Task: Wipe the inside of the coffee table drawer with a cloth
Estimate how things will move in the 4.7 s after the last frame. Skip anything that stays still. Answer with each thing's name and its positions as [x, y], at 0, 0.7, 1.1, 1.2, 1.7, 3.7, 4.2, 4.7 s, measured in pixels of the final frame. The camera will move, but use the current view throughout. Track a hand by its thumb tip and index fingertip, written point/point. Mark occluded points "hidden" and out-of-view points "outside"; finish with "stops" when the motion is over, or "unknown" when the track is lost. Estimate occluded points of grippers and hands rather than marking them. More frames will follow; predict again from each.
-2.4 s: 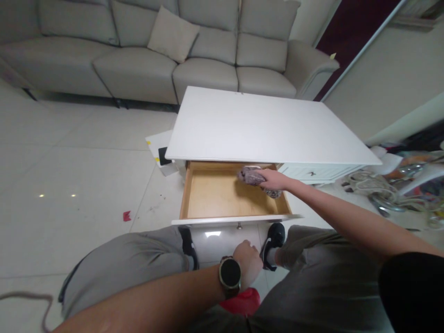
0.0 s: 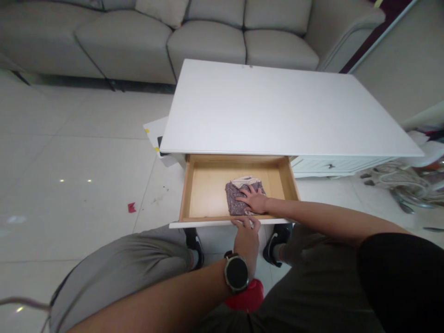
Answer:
mottled purple-gray cloth: [244, 196] [210, 177] [192, 184] [189, 189] [178, 203] [187, 224] [231, 215] [285, 206]
left hand: [253, 232]/[252, 227] [255, 233]/[258, 224] [257, 236]/[258, 225] [258, 237]/[260, 229] [256, 236]/[257, 228] [258, 267]/[267, 265] [260, 276]/[263, 271] [196, 206]/[195, 193]
right hand: [244, 210]/[235, 199] [209, 187]/[201, 179] [192, 181]/[189, 168] [189, 196]/[181, 183] [188, 207]/[176, 207] [199, 231]/[176, 223] [244, 228]/[225, 221] [296, 216]/[279, 201]

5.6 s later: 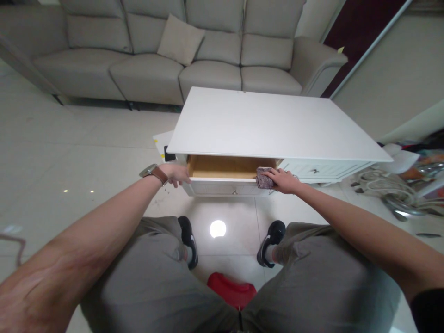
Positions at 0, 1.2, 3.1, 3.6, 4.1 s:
mottled purple-gray cloth: [266, 178] [265, 178] [190, 179] [220, 195] [200, 189]
left hand: [193, 185]/[188, 183] [194, 184]/[191, 179] [184, 163]/[187, 163] [193, 178]/[196, 179] [193, 175]/[195, 178]
right hand: [271, 185]/[261, 173] [270, 186]/[260, 173] [175, 192]/[175, 191] [219, 214]/[211, 215] [194, 207]/[194, 205]

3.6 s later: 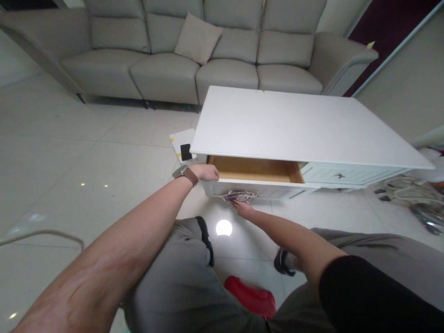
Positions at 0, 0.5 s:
mottled purple-gray cloth: [239, 196] [220, 190]
right hand: [238, 216]/[230, 217] [214, 207]/[213, 206]

